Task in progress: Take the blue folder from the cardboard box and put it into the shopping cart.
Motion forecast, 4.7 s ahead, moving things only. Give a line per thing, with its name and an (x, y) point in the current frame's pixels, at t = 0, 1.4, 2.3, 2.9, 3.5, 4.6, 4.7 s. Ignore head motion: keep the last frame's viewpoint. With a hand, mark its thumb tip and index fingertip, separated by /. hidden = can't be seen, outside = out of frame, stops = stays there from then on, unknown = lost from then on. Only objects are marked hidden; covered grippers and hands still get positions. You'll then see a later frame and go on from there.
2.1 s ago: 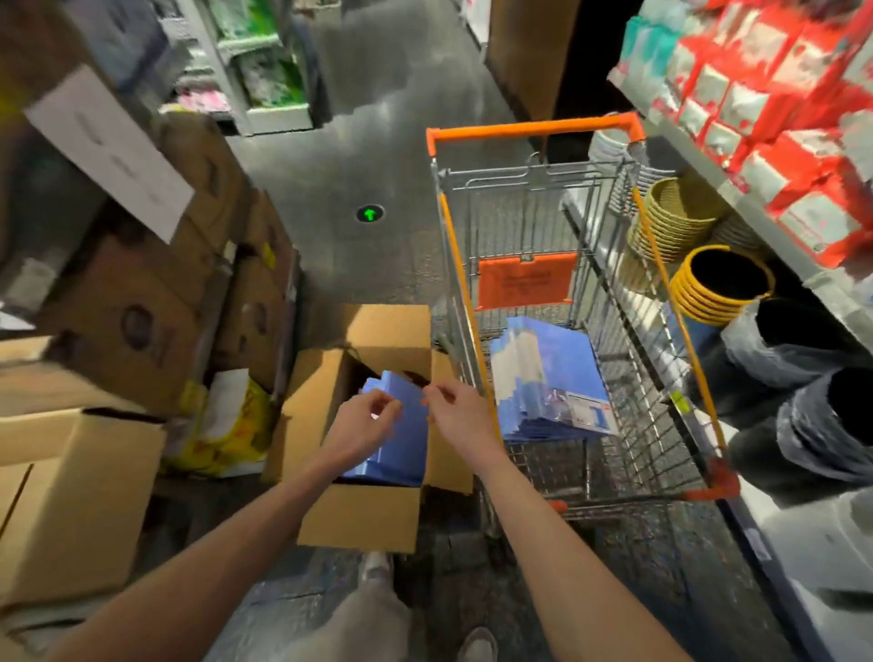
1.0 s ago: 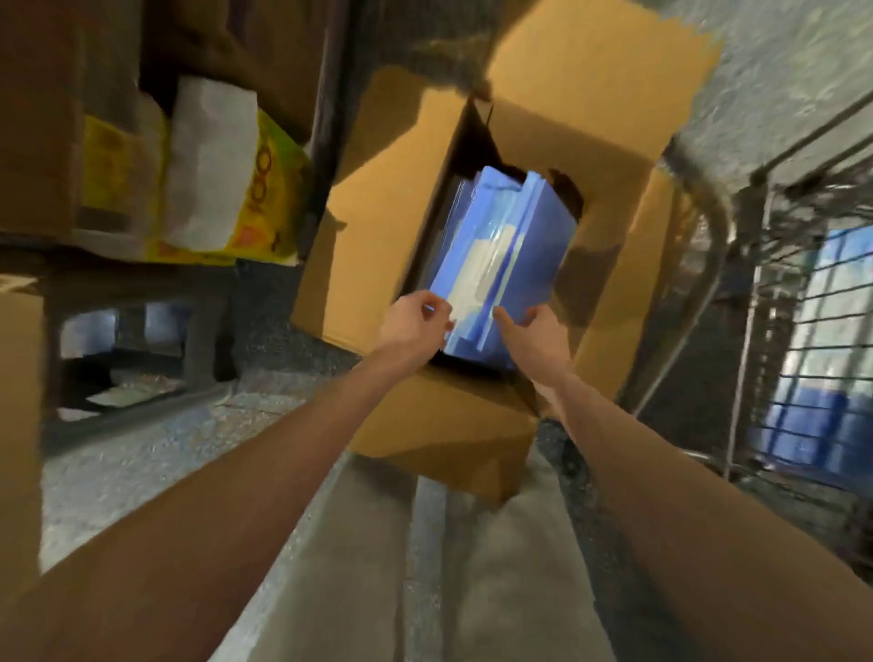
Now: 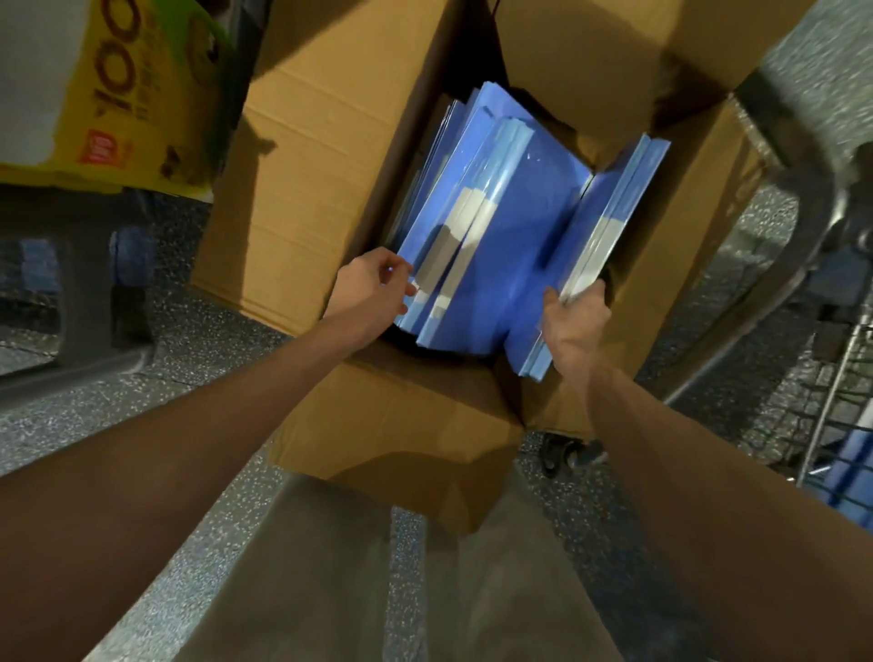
bunch of blue A4 folders: (584, 257) hidden hidden outside outside outside outside

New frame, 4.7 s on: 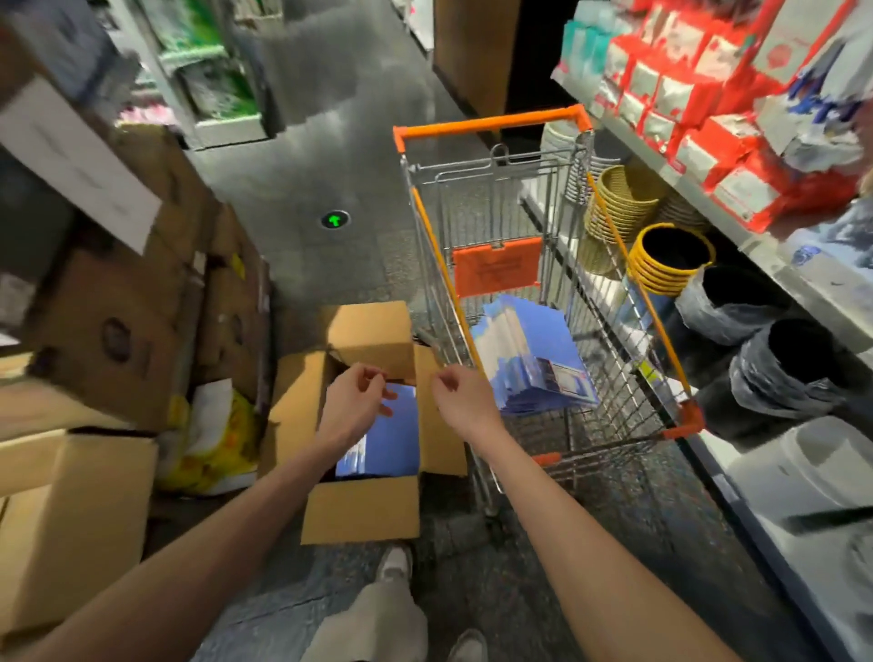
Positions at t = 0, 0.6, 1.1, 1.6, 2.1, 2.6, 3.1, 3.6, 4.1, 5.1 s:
bunch of blue A4 folders: (386, 433) (386, 433) (386, 433) (386, 433) (409, 429) (410, 429) (395, 430) (417, 429) (402, 413) (327, 341)
left hand: (379, 373)/(385, 377) (289, 390)/(293, 397) (334, 411)/(328, 414) (377, 436)/(355, 430) (395, 448)/(395, 435) (384, 441)/(368, 427) (367, 430)/(351, 430) (370, 426)/(375, 434) (353, 396)/(343, 382) (275, 295)/(258, 298)
right hand: (435, 377)/(430, 385) (330, 389)/(323, 392) (362, 397)/(365, 415) (397, 417)/(393, 436) (391, 407)/(400, 414) (401, 409)/(404, 416) (387, 403)/(401, 416) (391, 426)/(406, 417) (388, 401)/(392, 395) (344, 265)/(353, 223)

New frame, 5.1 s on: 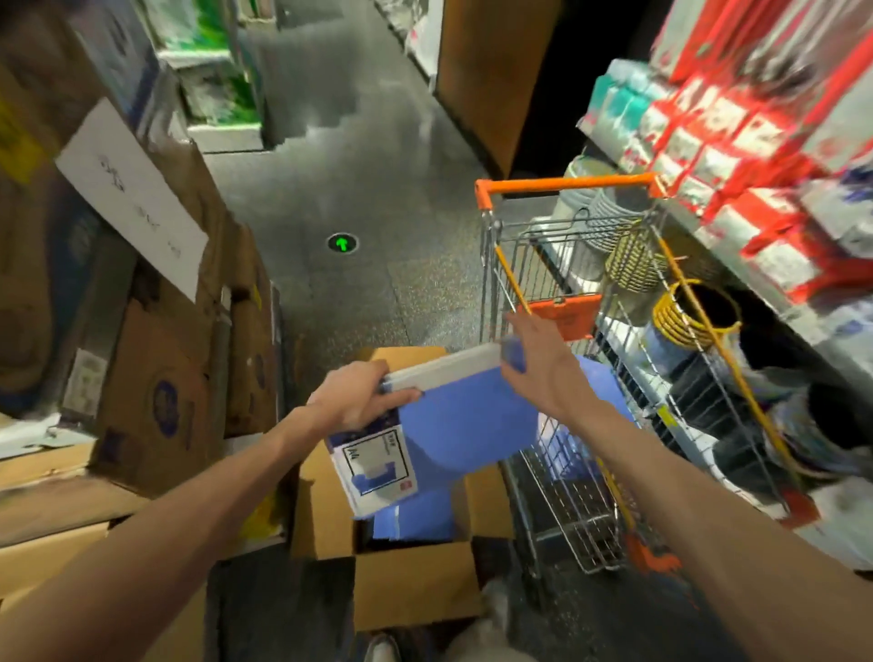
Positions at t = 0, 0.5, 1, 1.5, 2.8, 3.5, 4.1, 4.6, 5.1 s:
bunch of blue A4 folders: (436, 426) (599, 354) (798, 454) (688, 420) (605, 392) stops
left hand: (422, 394)/(388, 390) (559, 344)/(540, 381) (761, 423)/(747, 461) (673, 348)/(673, 373) (604, 375)/(586, 379) (606, 470)/(600, 459) (399, 486)/(399, 484) (387, 463)/(380, 468) (410, 495)/(391, 488)
right hand: (503, 365)/(508, 317) (674, 395)/(666, 416) outside (826, 421)/(798, 439) (711, 406)/(708, 413) (653, 466)/(640, 481) (445, 473)/(445, 491) (425, 450)/(421, 456) (427, 475)/(428, 486)

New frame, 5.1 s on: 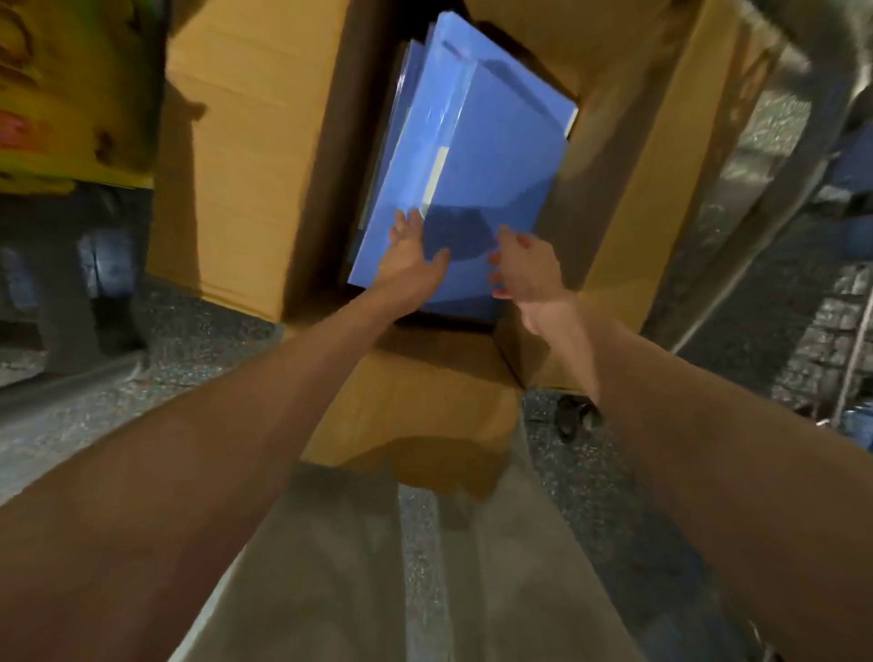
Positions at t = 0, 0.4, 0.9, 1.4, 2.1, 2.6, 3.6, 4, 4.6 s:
bunch of blue A4 folders: (488, 184) (488, 184) (486, 197) (488, 203) (550, 235) (631, 212) hidden hidden hidden
left hand: (445, 250)/(412, 209) (461, 256)/(421, 213) (433, 242)/(446, 215) (432, 211)/(411, 191) (475, 244)/(481, 248) (502, 163)/(510, 44) unknown
right hand: (501, 227)/(491, 258) (500, 202)/(484, 224) (476, 185)/(493, 197) (502, 196)/(514, 196) (534, 220)/(561, 230) (655, 189)/(685, 188) unknown

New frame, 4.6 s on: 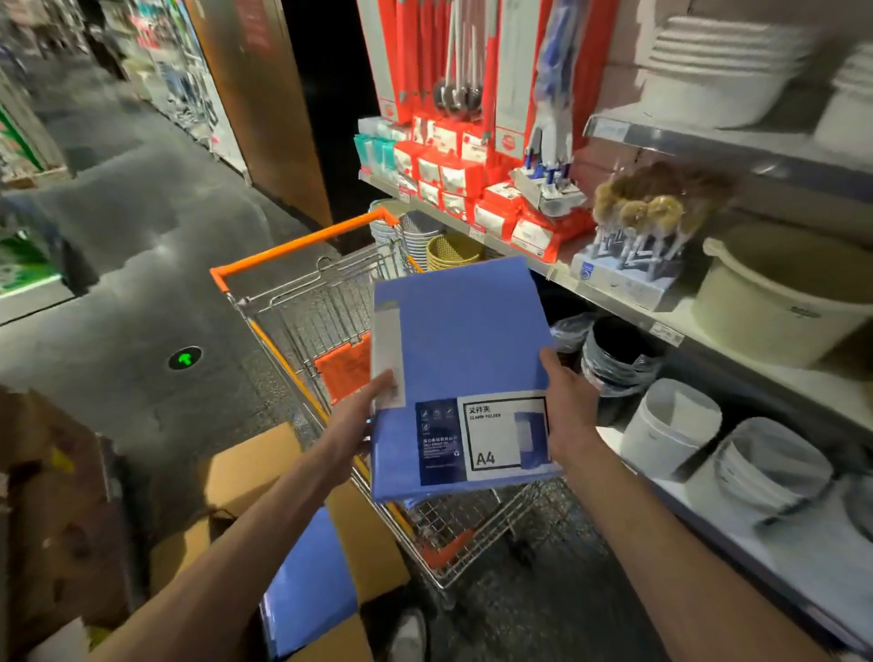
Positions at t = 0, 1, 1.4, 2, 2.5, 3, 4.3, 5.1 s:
bunch of blue A4 folders: (461, 375) (420, 403) (430, 407) stops
bunch of blue A4 folders: (311, 580) (311, 580) (311, 580) (311, 580) (311, 580) (311, 580) (311, 580) (333, 554)
left hand: (389, 370)/(401, 392) (387, 357)/(378, 381) (409, 376)/(400, 393) (395, 371)/(397, 369) (260, 577)/(265, 571) (153, 641)/(162, 638) (289, 595)/(283, 596) (281, 573)/(269, 582)
right hand: (537, 351)/(530, 380) (468, 372)/(464, 380) (465, 387)/(464, 399) (442, 388)/(441, 401) (314, 531)/(329, 554) (211, 594)/(218, 602) (289, 562)/(310, 563) (299, 543)/(315, 544)

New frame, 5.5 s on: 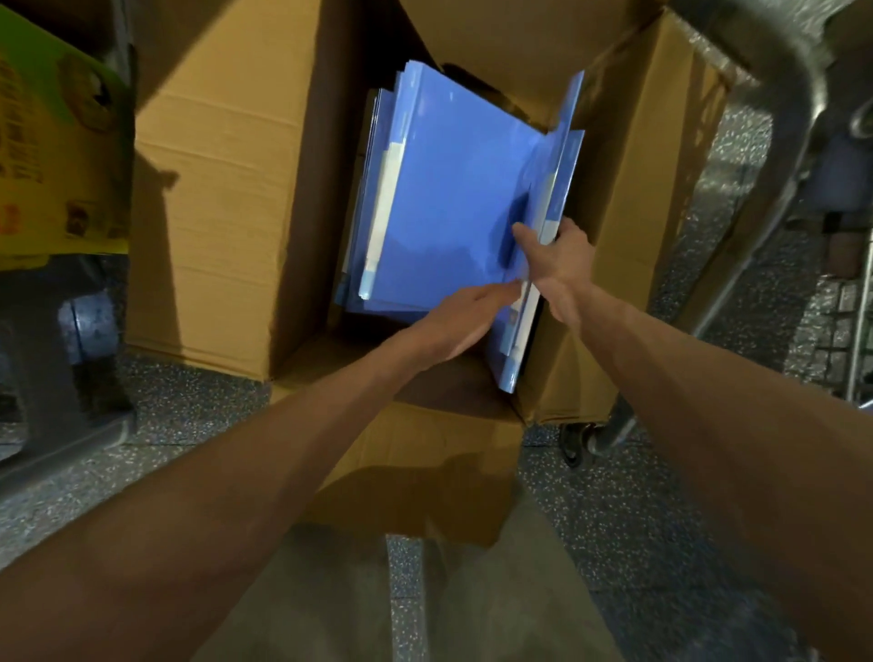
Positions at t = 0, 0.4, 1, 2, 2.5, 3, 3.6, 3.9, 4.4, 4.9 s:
bunch of blue A4 folders: (539, 239) (551, 245) hidden hidden hidden hidden outside outside outside outside
left hand: (518, 285)/(516, 286) (469, 260)/(471, 252) unknown
right hand: (514, 223)/(533, 225) (560, 237)/(574, 232) unknown

